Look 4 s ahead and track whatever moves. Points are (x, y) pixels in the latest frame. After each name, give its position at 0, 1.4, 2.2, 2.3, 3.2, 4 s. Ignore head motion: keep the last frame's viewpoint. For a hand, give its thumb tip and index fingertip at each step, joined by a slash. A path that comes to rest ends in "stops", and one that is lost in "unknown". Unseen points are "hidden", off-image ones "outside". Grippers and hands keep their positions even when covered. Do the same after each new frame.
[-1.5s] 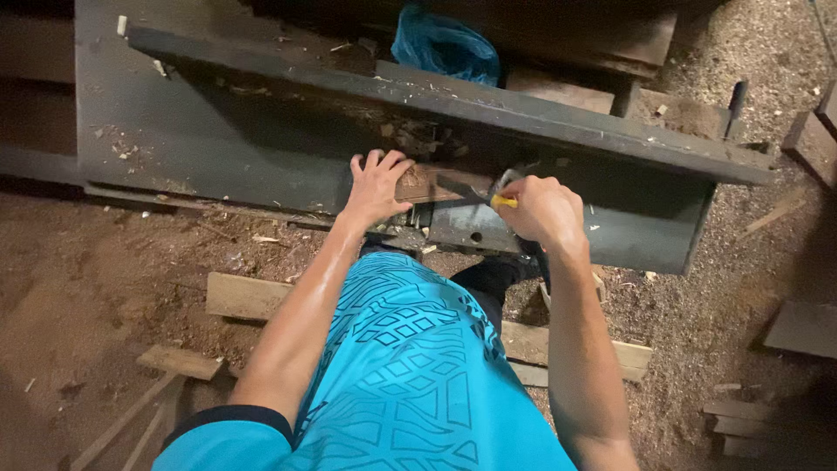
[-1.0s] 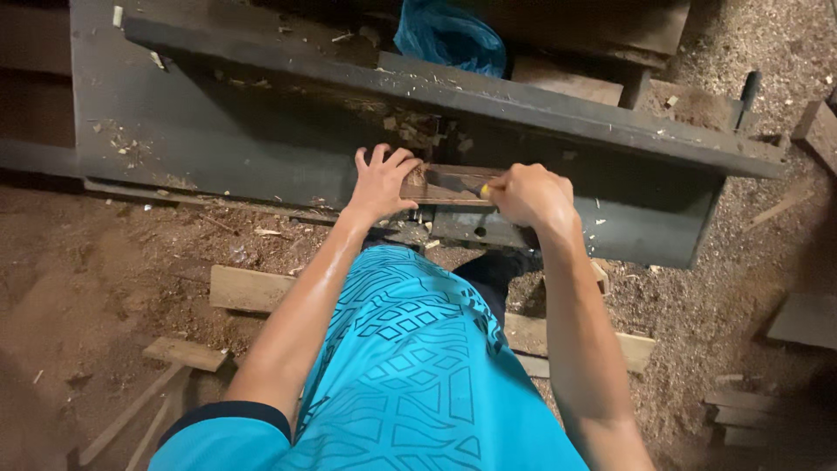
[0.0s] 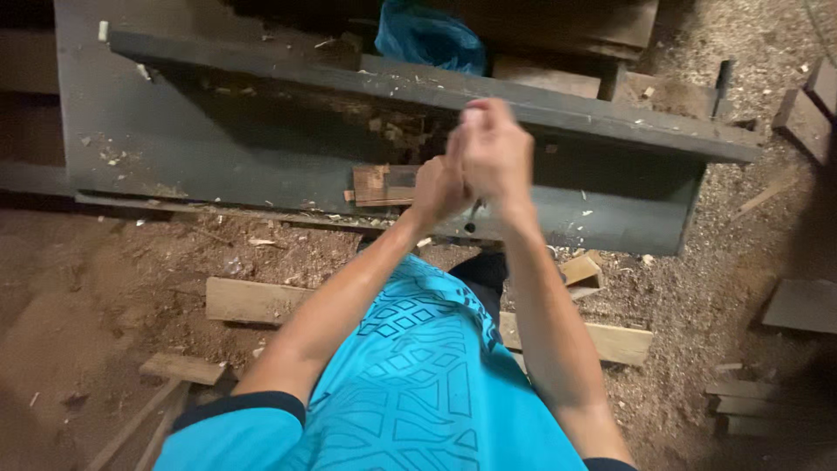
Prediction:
chisel with yellow handle: hidden (359, 175) (476, 217) (480, 214) (468, 195) (464, 194)
claw hammer with orange and black handle: hidden (478, 196) (504, 207) (508, 210) (550, 206) (598, 270)
short reddish-brown wooden block: (408, 184) (429, 181) (445, 186) (446, 188) (437, 191) (437, 191)
left hand: (491, 181)/(481, 150) (383, 147)/(383, 166) (502, 211)/(489, 215) (502, 216)/(494, 212) (498, 196)/(490, 193) (490, 197)/(477, 198)
right hand: (477, 126)/(471, 126) (452, 200)/(461, 176) (473, 196)/(480, 184) (473, 196)/(479, 185) (535, 208)/(530, 201) (559, 260)/(543, 261)

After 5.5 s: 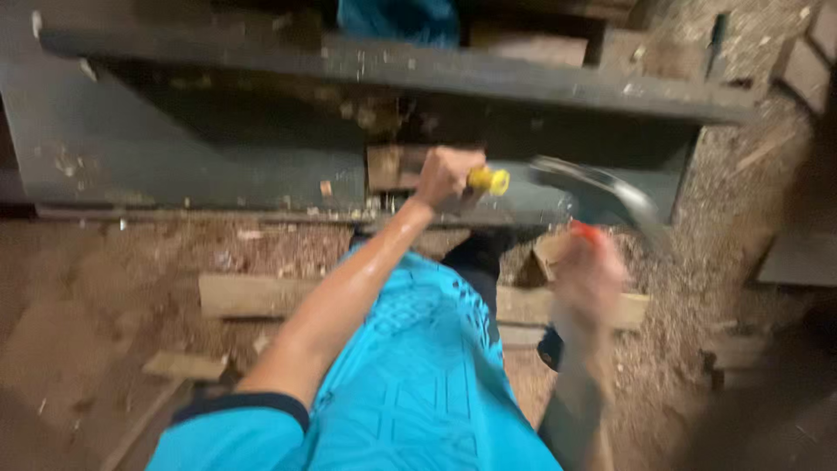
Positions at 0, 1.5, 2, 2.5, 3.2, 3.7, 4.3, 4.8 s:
claw hammer with orange and black handle: (585, 242) (649, 257) (565, 241) (559, 234) (548, 235) (614, 252) (547, 224) (565, 237)
right hand: (575, 241)/(567, 234) (630, 241)/(606, 251) (567, 232)/(554, 240) (552, 241)/(545, 250) (543, 231)/(534, 241) (580, 231)/(567, 236) (545, 226)/(533, 238) (551, 230)/(541, 237)

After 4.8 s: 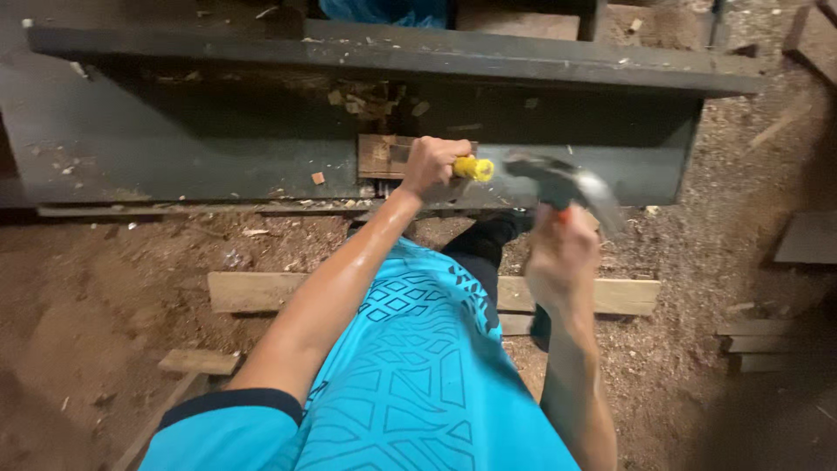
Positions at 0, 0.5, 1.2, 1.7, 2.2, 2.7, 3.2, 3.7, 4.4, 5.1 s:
claw hammer with orange and black handle: (558, 220) (634, 249) (635, 253) (541, 217) (549, 226) (632, 255) (552, 224) (531, 220) (528, 228) (575, 244)
right hand: (544, 214)/(534, 222) (638, 233)/(614, 248) (605, 224)/(586, 232) (535, 218)/(529, 225) (533, 217)/(525, 220) (620, 228)/(599, 229) (535, 218)/(531, 217) (525, 211)/(519, 218) (531, 221)/(522, 230) (565, 220)/(545, 229)

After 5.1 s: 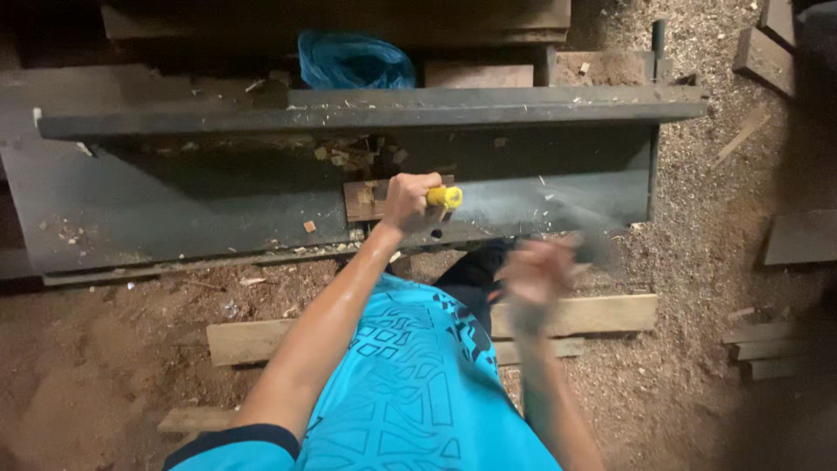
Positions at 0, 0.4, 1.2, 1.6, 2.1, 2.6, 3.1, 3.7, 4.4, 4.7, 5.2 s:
claw hammer with orange and black handle: (547, 259) (527, 247) (503, 235) (491, 254) (596, 248) (620, 264) (500, 242) (588, 251) (520, 229) (545, 252) (500, 243)
right hand: (534, 238)/(518, 248) (514, 243)/(505, 252) (508, 234)/(505, 244) (484, 240)/(480, 252) (573, 235)/(561, 242) (605, 251)/(584, 262) (519, 241)/(510, 243) (588, 231)/(563, 238) (504, 225)/(502, 233) (514, 230)/(505, 237) (492, 240)/(490, 259)

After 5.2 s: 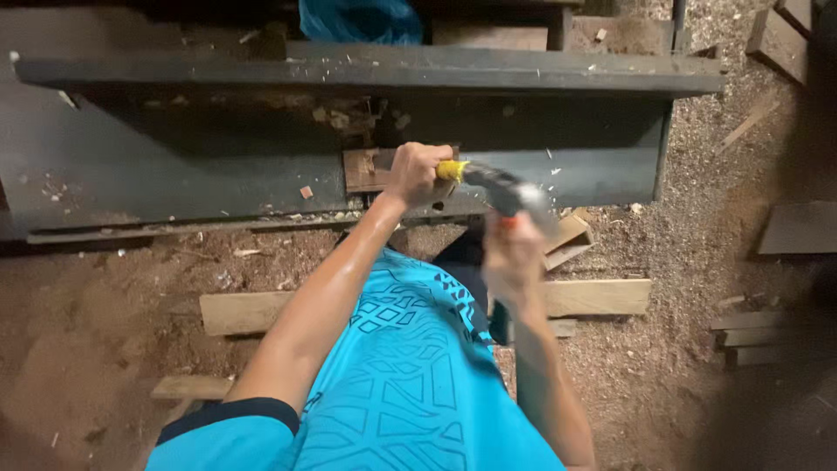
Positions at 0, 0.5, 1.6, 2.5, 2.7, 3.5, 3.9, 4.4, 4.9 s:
chisel with yellow handle: (426, 166) (424, 165) (432, 161) (438, 179) (440, 185) (285, 166) (283, 157) (293, 157) (298, 150)
claw hammer with orange and black handle: (507, 225) (526, 232) (516, 216) (494, 161) (486, 159) (495, 168) stops
left hand: (457, 174)/(445, 170) (452, 166)/(438, 166) (459, 169)/(449, 164) (473, 197)/(454, 174) (455, 200)/(453, 189) (298, 147)/(293, 169) (297, 142)/(291, 163) (308, 140)/(301, 159) (318, 138)/(310, 157)
right hand: (499, 222)/(495, 241) (507, 227)/(501, 230) (515, 206)/(508, 209) (494, 152)/(495, 146) (475, 151)/(474, 132) (378, 170)/(371, 146) (385, 162)/(371, 158) (394, 168)/(378, 166) (387, 164)/(391, 143)

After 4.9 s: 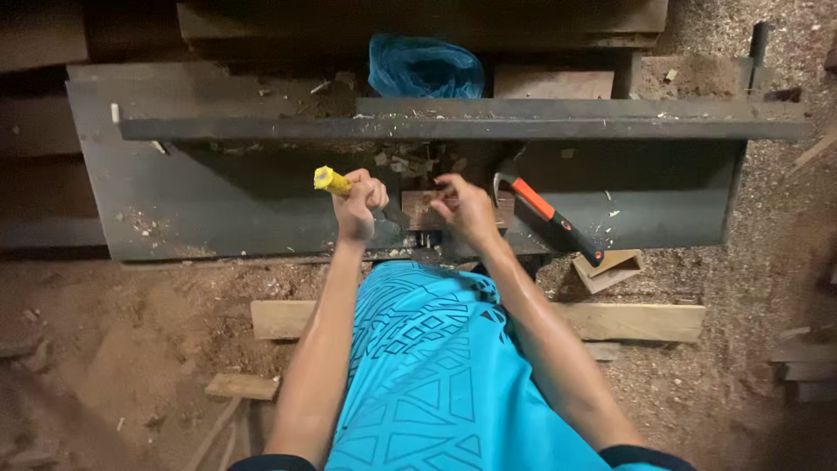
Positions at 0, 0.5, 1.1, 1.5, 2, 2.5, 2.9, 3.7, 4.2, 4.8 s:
chisel with yellow handle: (351, 192) (362, 185) (383, 185) (380, 184) (394, 185) (385, 184) (391, 180) stops
left hand: (370, 180)/(362, 198) (379, 172)/(369, 192) (402, 179)/(396, 197) (404, 175)/(397, 194) (413, 178)/(406, 195) (408, 178)/(404, 194) (411, 175)/(408, 190) stops
right hand: (432, 203)/(437, 182) (422, 209)/(435, 206) (428, 221)/(434, 211) (432, 216)/(433, 212) (425, 212)/(425, 208) (422, 215)/(432, 213) (423, 222)/(423, 210) (431, 196)/(430, 184) (431, 210)/(429, 192) (429, 215)/(435, 204)

